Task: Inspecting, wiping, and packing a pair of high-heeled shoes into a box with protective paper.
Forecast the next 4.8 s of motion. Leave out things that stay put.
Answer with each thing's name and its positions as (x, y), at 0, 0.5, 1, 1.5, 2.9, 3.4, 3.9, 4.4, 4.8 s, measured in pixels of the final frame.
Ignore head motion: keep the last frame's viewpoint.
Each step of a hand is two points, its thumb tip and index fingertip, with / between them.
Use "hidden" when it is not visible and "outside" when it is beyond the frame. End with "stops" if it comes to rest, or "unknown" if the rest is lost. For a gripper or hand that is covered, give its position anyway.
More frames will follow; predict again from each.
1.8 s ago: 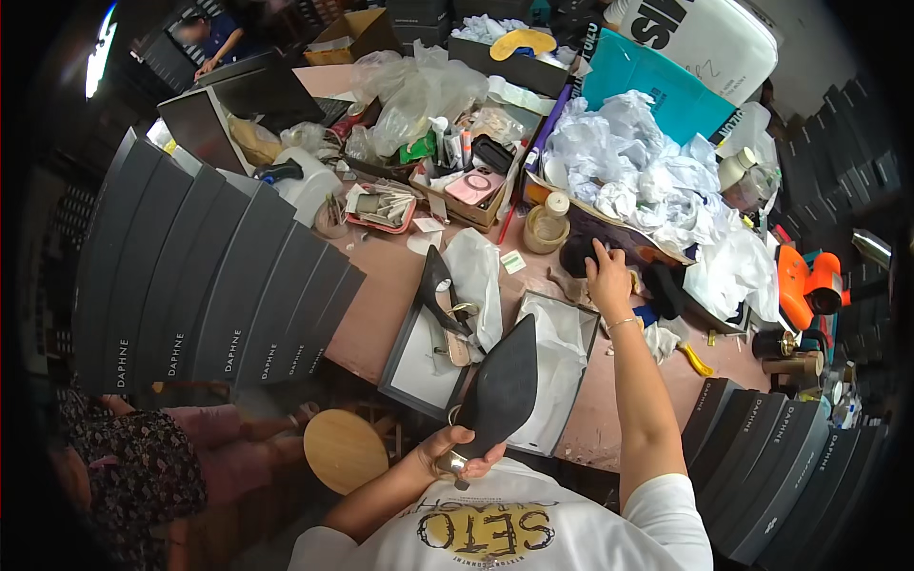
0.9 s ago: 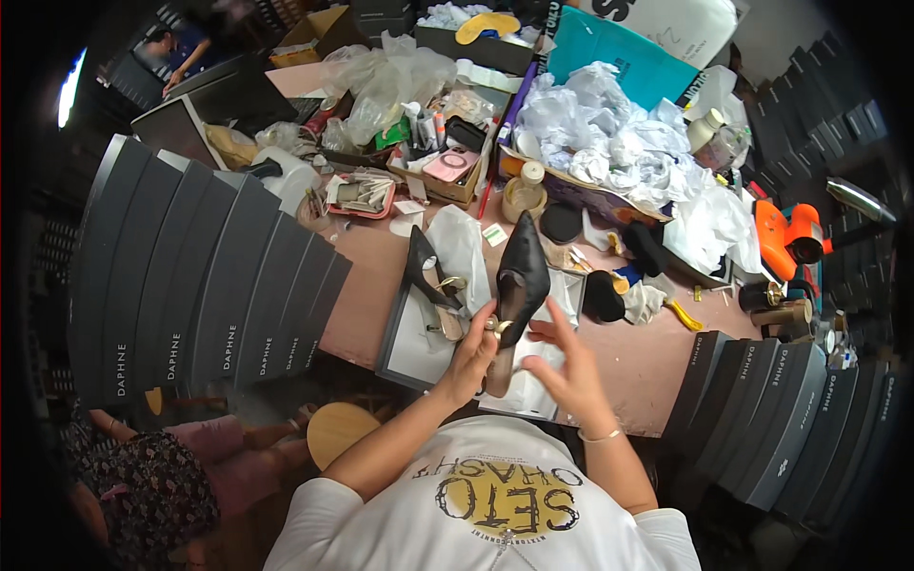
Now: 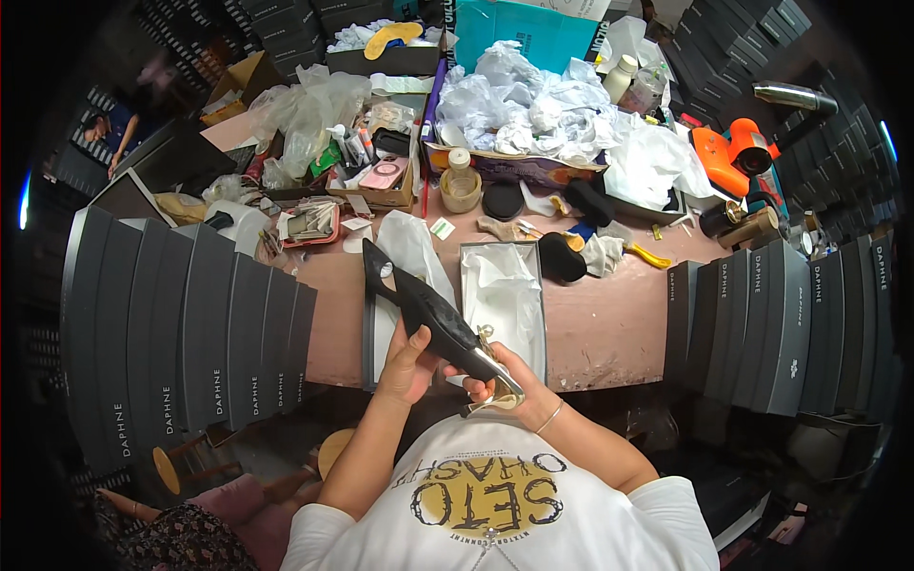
black pointed high-heeled shoe: (446, 331) (519, 324) (484, 307) (489, 354) (491, 314) stops
black pointed high-heeled shoe: (380, 271) (380, 271) (365, 316) (410, 363) (458, 352) (448, 321) (475, 347) (428, 327) (396, 319)
black oval sponge: (561, 258) (561, 258) (561, 258) (561, 258) (556, 251) (499, 197) (478, 289) (441, 338) (458, 356)
left hand: (427, 327)/(428, 298) (392, 324)/(375, 327) (371, 340)/(390, 352) (428, 385)/(459, 372) (445, 331)/(473, 318) (422, 303)/(459, 300) (453, 313)/(483, 305) (398, 279)/(443, 286) (339, 280)/(375, 279)
right hand: (483, 344)/(452, 353) (544, 371)/(530, 344) (520, 343)/(480, 340) (520, 409)/(475, 400) (560, 270)/(558, 239) (500, 207)/(500, 188) (471, 309)/(477, 300) (454, 352)/(440, 327) (476, 373)/(463, 345)

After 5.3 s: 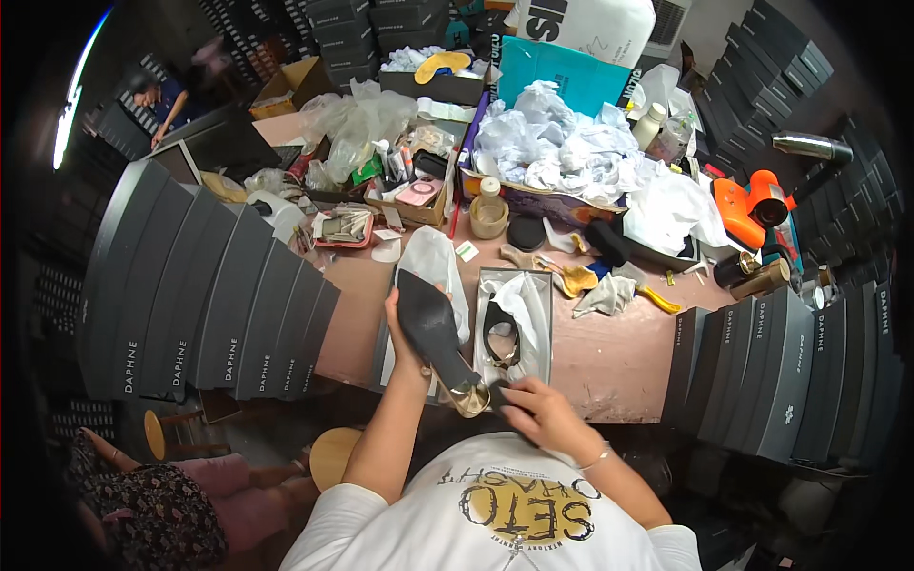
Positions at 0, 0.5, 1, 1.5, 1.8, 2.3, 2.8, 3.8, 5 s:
black pointed high-heeled shoe: (436, 340) (495, 336) (438, 333) (452, 322) (459, 329) (570, 349) (577, 424) (548, 435) hidden
black oval sponge: (503, 397) (559, 404) (507, 401) (479, 387) (575, 347) (606, 316) stops
white protective shoe bag: (433, 267) (433, 267) (433, 267) (433, 267) (433, 267) (433, 267) (470, 235) (573, 378) (645, 351)
left hand: (389, 288)/(428, 282) (455, 338)/(479, 312) (448, 345)/(443, 327) (447, 330)/(484, 317) (456, 337)/(495, 319) (496, 329)/(492, 310) (442, 232)/(447, 220) (536, 390)/(542, 378) (519, 389)/(506, 369)
right hand: (509, 410)/(503, 386) (537, 423)/(539, 394) (503, 427)/(494, 394) (490, 410)/(488, 374) (575, 356)/(579, 336) (567, 400)/(576, 350) (560, 466)/(595, 420) (552, 456)/(542, 426) (610, 390)/(615, 374)

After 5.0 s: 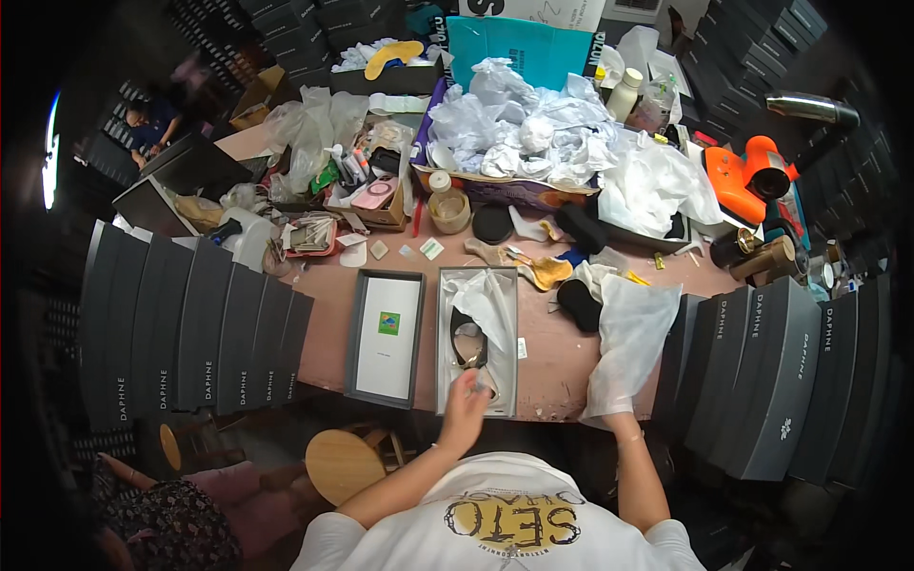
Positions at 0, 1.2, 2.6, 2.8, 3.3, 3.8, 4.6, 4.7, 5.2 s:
black pointed high-heeled shoe: (470, 347) (581, 373) (508, 376) (517, 350) (505, 347) hidden hidden hidden hidden
white protective shoe bag: (484, 303) (356, 284) (471, 297) (485, 337) (492, 373) (387, 327) (463, 366) (469, 361) (456, 363)
left hand: (486, 393)/(474, 372) (331, 250)/(338, 266) (456, 380)/(482, 349) (483, 416)/(509, 397) (470, 439)/(430, 359) (447, 384)/(438, 360) (455, 345)/(454, 344) (469, 348)/(468, 344) (517, 341)/(517, 326)
right hand: (594, 384)/(600, 367) (609, 420)/(594, 386) (521, 385)/(517, 365) (524, 344)/(520, 325) (519, 367)/(510, 343) (479, 373)/(468, 348) (624, 433)/(651, 397) (629, 430)/(651, 402) (675, 375)/(676, 366)

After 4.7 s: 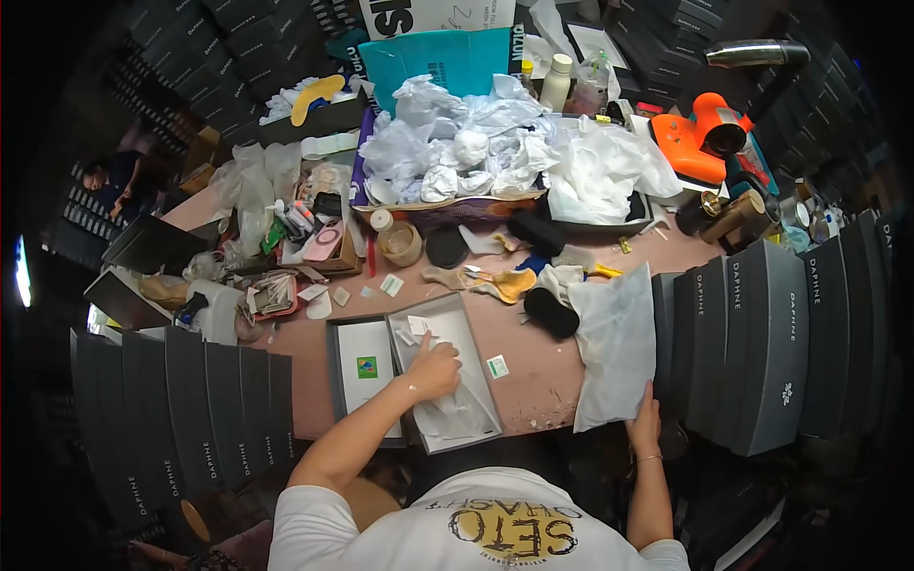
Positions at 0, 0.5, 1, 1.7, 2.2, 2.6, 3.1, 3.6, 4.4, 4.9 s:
white protective shoe bag: (614, 347) (621, 346) (536, 377) (445, 345) (451, 364) (455, 343) hidden hidden hidden hidden
white protective shoe bag: (451, 393) (434, 405) (434, 405) hidden hidden hidden hidden hidden hidden hidden
grey DAPHNE shoebox lid: (367, 377) (367, 377) (367, 377) (367, 377) (380, 375) (403, 388) (478, 365) (440, 370) hidden hidden
grey shoebox base: hidden hidden hidden hidden hidden hidden hidden hidden (119, 423) (151, 422)
grey DAPHNE shoebox lid: (91, 421) (91, 421) (91, 421) (91, 421) (91, 421) (91, 421) (91, 421) (91, 421) (91, 421) (130, 398)
left hand: (452, 375)/(451, 370) (496, 363)/(494, 346) (521, 397)/(522, 355) (451, 387)/(441, 365) (417, 411)/(405, 403) (372, 436)/(379, 440) (429, 428)/(433, 413) (410, 405)/(415, 394) (100, 452)/(73, 451) (145, 492)/(105, 466)
right hand: (631, 419)/(647, 387) (665, 363)/(664, 353) (550, 506)/(534, 477) (464, 375)/(467, 344) (464, 372)/(457, 346) (484, 401)/(500, 367) (508, 365)/(505, 362) (462, 381)/(476, 361) (526, 499)/(515, 468) (162, 443)/(181, 371)

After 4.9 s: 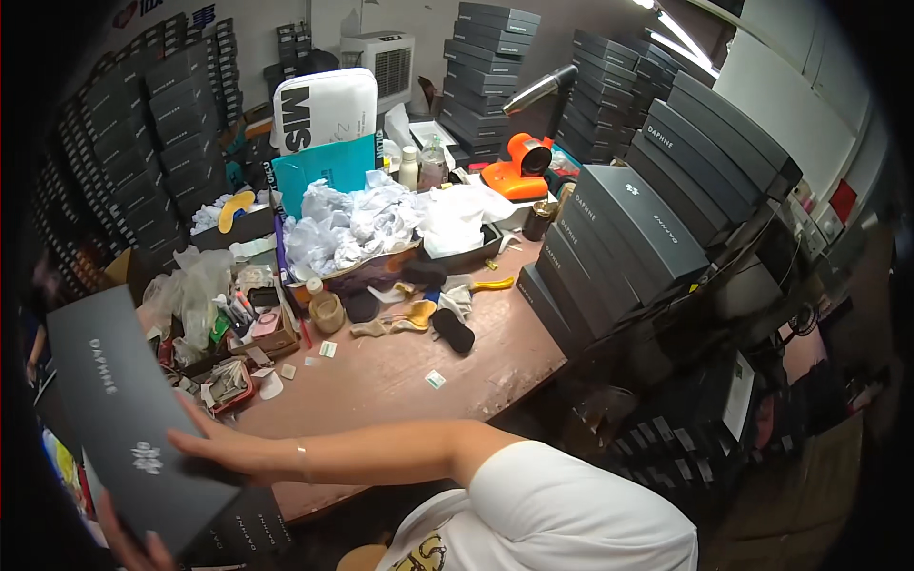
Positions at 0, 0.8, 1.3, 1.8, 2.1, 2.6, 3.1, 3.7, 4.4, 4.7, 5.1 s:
grey shoebox base: (154, 433) (404, 405) (407, 402) stops
grey DAPHNE shoebox lid: (129, 417) (400, 400) (326, 445) stops
white protective shoe bag: hidden hidden (408, 389) (412, 388) (432, 382) (364, 413) (360, 433) (373, 436) (367, 417) (362, 443) (369, 449)
left hand: (144, 532)/(93, 493) (382, 432)/(381, 428) (402, 418)/(388, 398) (445, 433)/(431, 424) (424, 423)/(409, 414) (380, 451)/(387, 434) (364, 476)/(374, 457) (368, 435)/(364, 419) (331, 415)/(355, 400) (304, 430)/(329, 412) (324, 427)/(358, 412)
right hand: (174, 433)/(180, 398) (434, 386)/(440, 394) (446, 401)/(434, 379) (423, 394)/(409, 369) (436, 364)/(421, 355) (404, 431)/(403, 424) (410, 479)/(405, 470) (376, 412)/(375, 412) (395, 413)/(397, 408) (396, 422)/(403, 430) (394, 367)/(395, 370)

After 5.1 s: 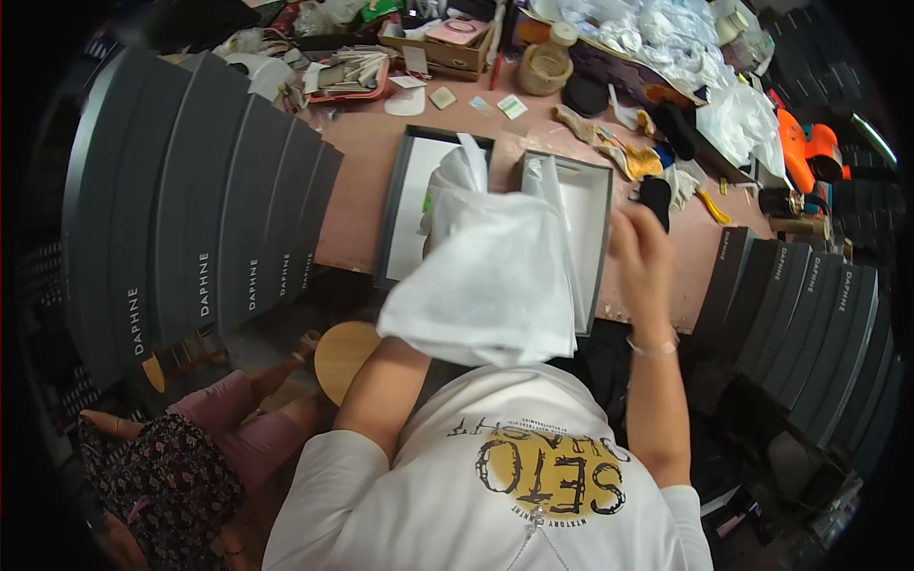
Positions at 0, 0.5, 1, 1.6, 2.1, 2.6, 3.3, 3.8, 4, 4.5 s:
white protective shoe bag: (483, 264) (498, 228) (508, 221) (453, 139) stops
black pointed high-heeled shoe: hidden hidden hidden (540, 305) (522, 264) (518, 246) (505, 284) (484, 273) (493, 273) (519, 274)
crumpled white paper wad: hidden hidden hidden (570, 307) (519, 275) (626, 215) (593, 201) stops
left hand: (452, 204)/(507, 214) (422, 168)/(464, 168) (378, 125)/(411, 122) (552, 265)/(544, 287) (504, 290)/(517, 285) (512, 290)/(510, 252) (497, 222)/(508, 207) (474, 207)/(481, 206) (490, 212)/(499, 210) (524, 211)/(538, 207)
right hand: (611, 219)/(607, 221) (510, 318)/(508, 278) (548, 309)/(564, 266) (603, 338)/(589, 321) (496, 362)/(491, 341) (602, 231)/(611, 207) (490, 289)/(497, 274) (450, 262)/(466, 244) (458, 281)/(476, 263) (506, 274)/(521, 259)

